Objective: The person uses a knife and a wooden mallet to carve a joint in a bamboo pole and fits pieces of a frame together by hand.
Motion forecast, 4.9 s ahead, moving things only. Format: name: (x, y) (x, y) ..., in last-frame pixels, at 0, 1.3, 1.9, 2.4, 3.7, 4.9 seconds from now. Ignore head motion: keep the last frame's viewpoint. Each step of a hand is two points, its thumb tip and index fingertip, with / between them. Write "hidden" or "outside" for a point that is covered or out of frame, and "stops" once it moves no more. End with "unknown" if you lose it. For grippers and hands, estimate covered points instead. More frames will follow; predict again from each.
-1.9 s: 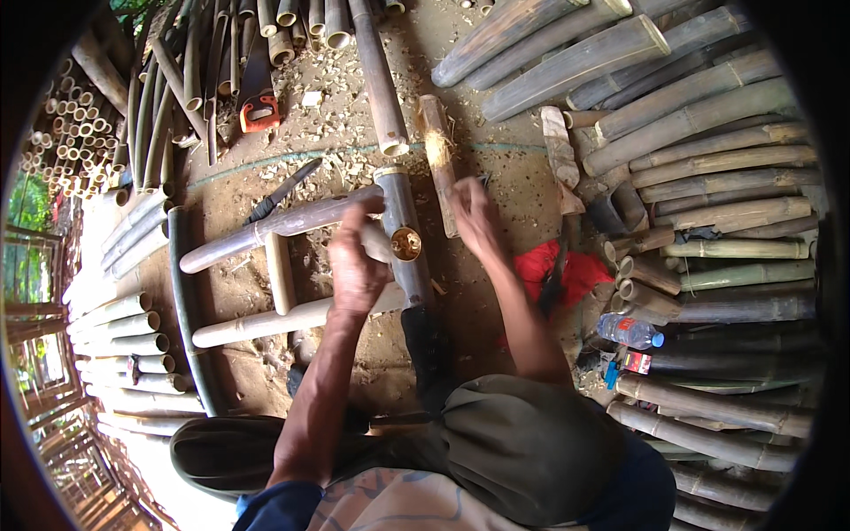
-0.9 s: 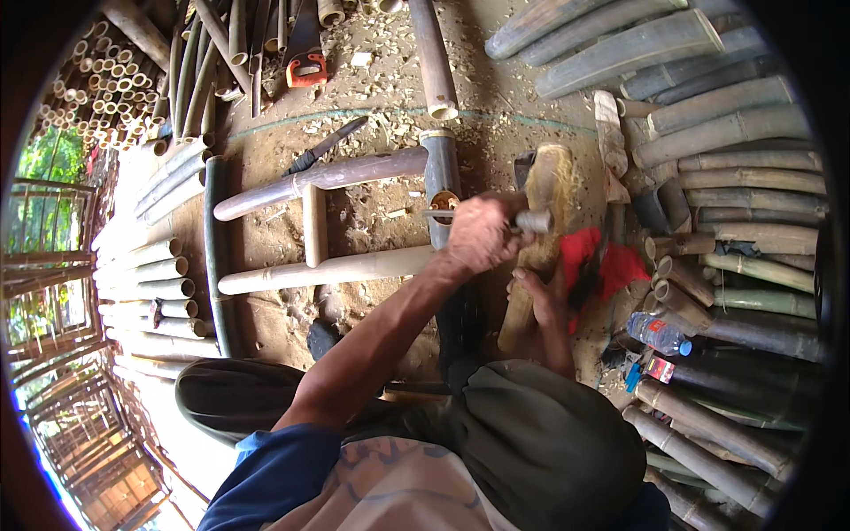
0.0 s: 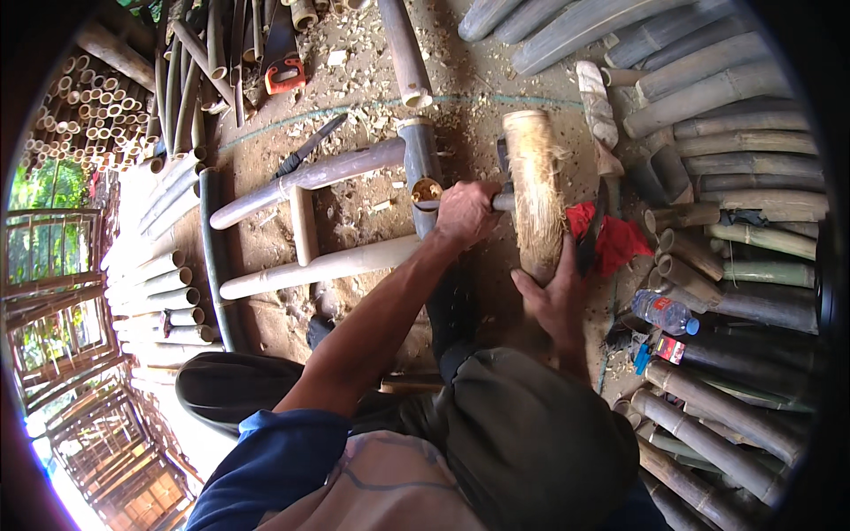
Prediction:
frayed wooden mallet club: (538, 215) (535, 164) (464, 150) (542, 250) (289, 201) (277, 180)
metal chisel: (467, 203) (458, 163) (445, 165) (378, 189) hidden (372, 204)
left hand: (502, 208)/(496, 200) (503, 172)/(481, 175) (473, 189)/(485, 168) (391, 162)/(403, 162) (389, 161)/(393, 159) (385, 186)/(399, 180)
right hand: (524, 271)/(572, 224) (540, 204)/(575, 147) (484, 206)/(508, 133) (542, 311)/(572, 258) (362, 183)/(291, 173) (359, 191)/(290, 134)

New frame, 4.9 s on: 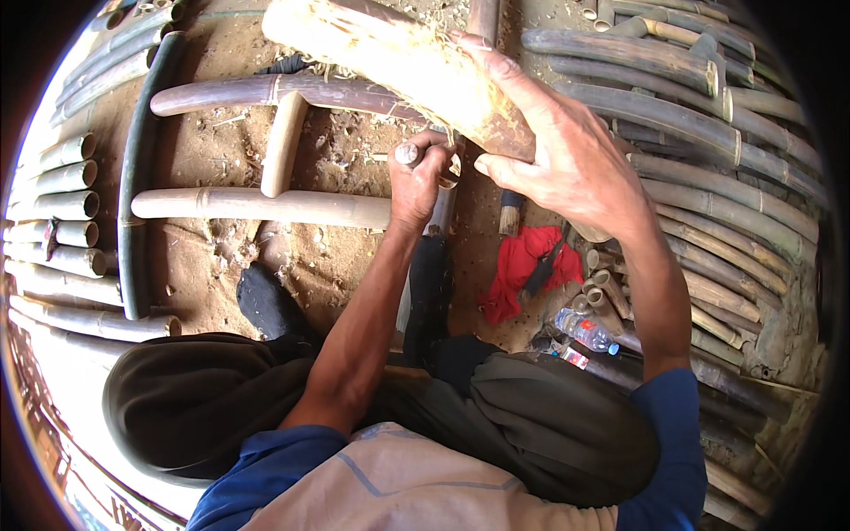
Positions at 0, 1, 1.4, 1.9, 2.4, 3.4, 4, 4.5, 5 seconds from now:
frayed wooden mallet club: (436, 88) (463, 125) (475, 82) (535, 131) (528, 145) (543, 108) (528, 229) (558, 268) (598, 270)
metal chisel: (414, 158) (427, 134) (432, 126) (488, 170) (485, 178) (448, 130) (499, 148) (469, 204) (474, 200)
left hand: (444, 148)/(458, 148) (497, 166)/(504, 157) (459, 116)/(456, 126) (538, 168)/(525, 161) (515, 188)/(511, 180) (474, 124)/(471, 133) (511, 165)/(522, 156) (488, 232)/(489, 220) (496, 227)/(490, 212)
right hand: (501, 162)/(474, 50) (524, 209)/(534, 116) (528, 177)/(535, 67) (543, 217)/(570, 143) (530, 224)/(566, 153) (541, 204)/(606, 128) (507, 265)/(543, 235) (533, 299)/(561, 278) (569, 290)/(593, 282)

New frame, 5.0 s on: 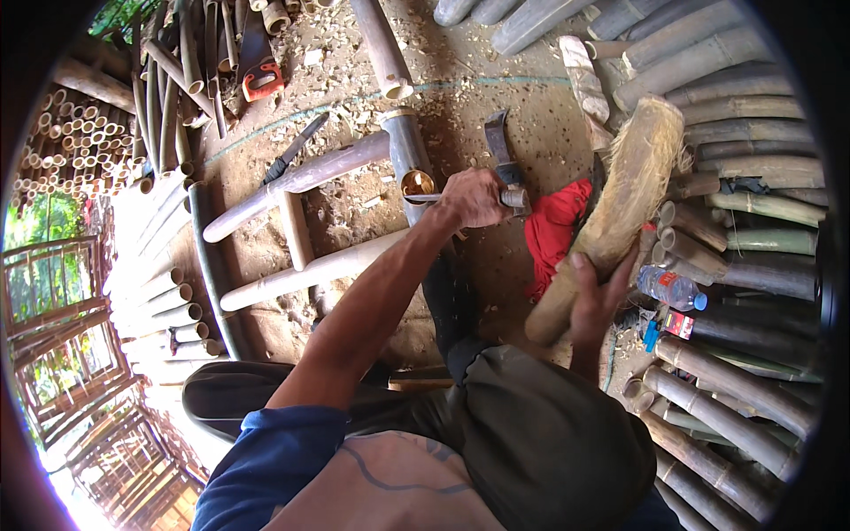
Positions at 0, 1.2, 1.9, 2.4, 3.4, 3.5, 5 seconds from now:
frayed wooden mallet club: (618, 212) (562, 159) (404, 140) (518, 170) (469, 230) (477, 228) (504, 273)
metal chisel: (467, 198) (452, 141) (440, 176) (429, 206) (499, 142) (513, 139) (397, 173)
curved knife with wrapped wooden handle: (505, 162) (505, 162) (505, 162) (505, 162) (505, 162) (505, 162) (469, 248)
left hand: (502, 213)/(493, 200) (504, 168)/(495, 169) (428, 164)/(439, 149) (483, 210)/(479, 199) (507, 203)/(474, 167) (508, 218)/(474, 181) (449, 209)/(416, 216)
right hand: (578, 254)/(627, 228) (533, 196)/(584, 160) (457, 212)/(458, 125) (497, 264)/(545, 193) (523, 165)/(536, 134) (531, 161)/(545, 132) (465, 229)/(448, 229)

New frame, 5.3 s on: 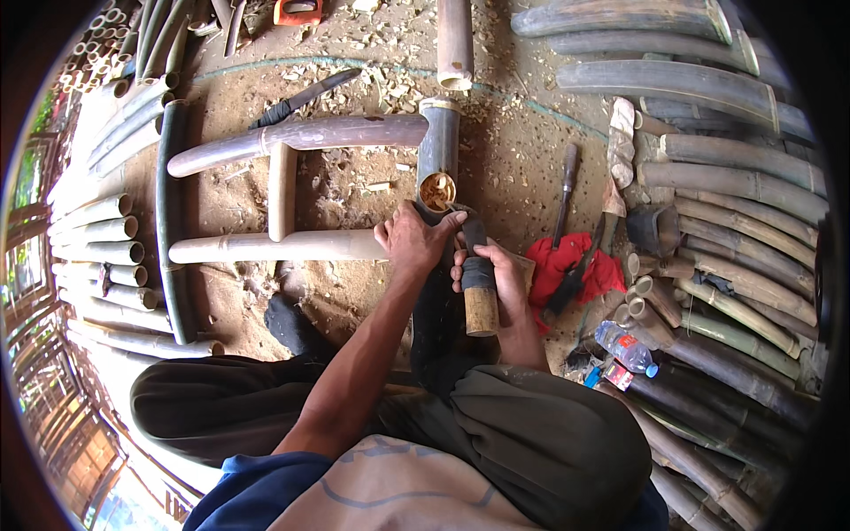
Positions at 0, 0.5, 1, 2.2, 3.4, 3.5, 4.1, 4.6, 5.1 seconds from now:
curved knife with wrapped wooden handle: (477, 264) (480, 262) (516, 155) (501, 144) (492, 190) (490, 188) (484, 179) (483, 243) (473, 247)
left hand: (465, 217)/(416, 216) (469, 210)/(413, 205) (414, 164)/(410, 175) (455, 169)/(421, 177) (433, 158)/(411, 146) (428, 160)/(407, 151) (414, 193)/(373, 185) (444, 225)/(403, 220) (443, 215)/(406, 225)
right hand: (480, 245)/(463, 238) (487, 242)/(469, 230) (517, 165)/(494, 144) (491, 163)/(485, 153) (488, 194)/(478, 173) (485, 190)/(474, 172) (492, 185)/(482, 169) (475, 228)/(459, 235) (469, 227)/(456, 229)

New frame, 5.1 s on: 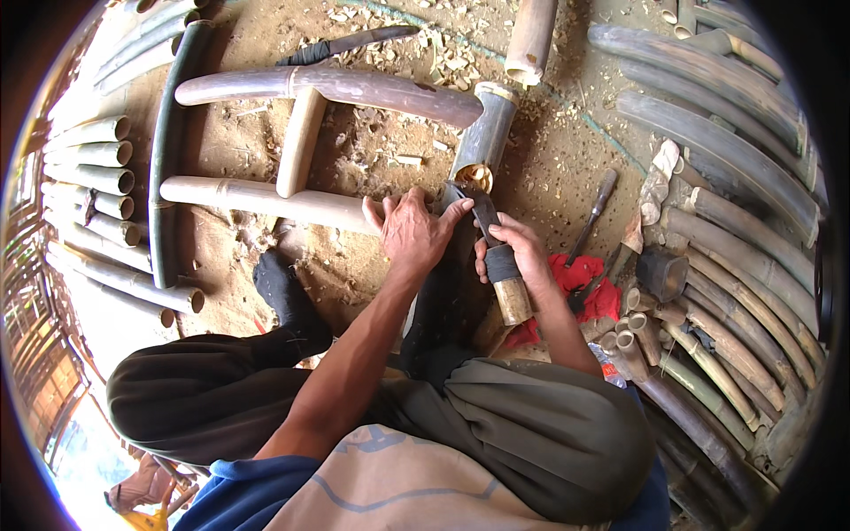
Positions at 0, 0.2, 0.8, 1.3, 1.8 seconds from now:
curved knife with wrapped wooden handle: (497, 251) (486, 250) (542, 190) (547, 207) (553, 230)
long bamboo pole: (531, 38) (531, 38) (531, 38) outside outside
left hand: (471, 208)/(426, 205) (470, 203)/(426, 201) (430, 168)/(426, 156) (447, 255)/(440, 232) (491, 178)/(481, 166)
right hand: (496, 228)/(480, 226) (490, 226)/(476, 221) (531, 172)/(561, 161) (514, 49)/(556, 44) (492, 259)/(487, 220)

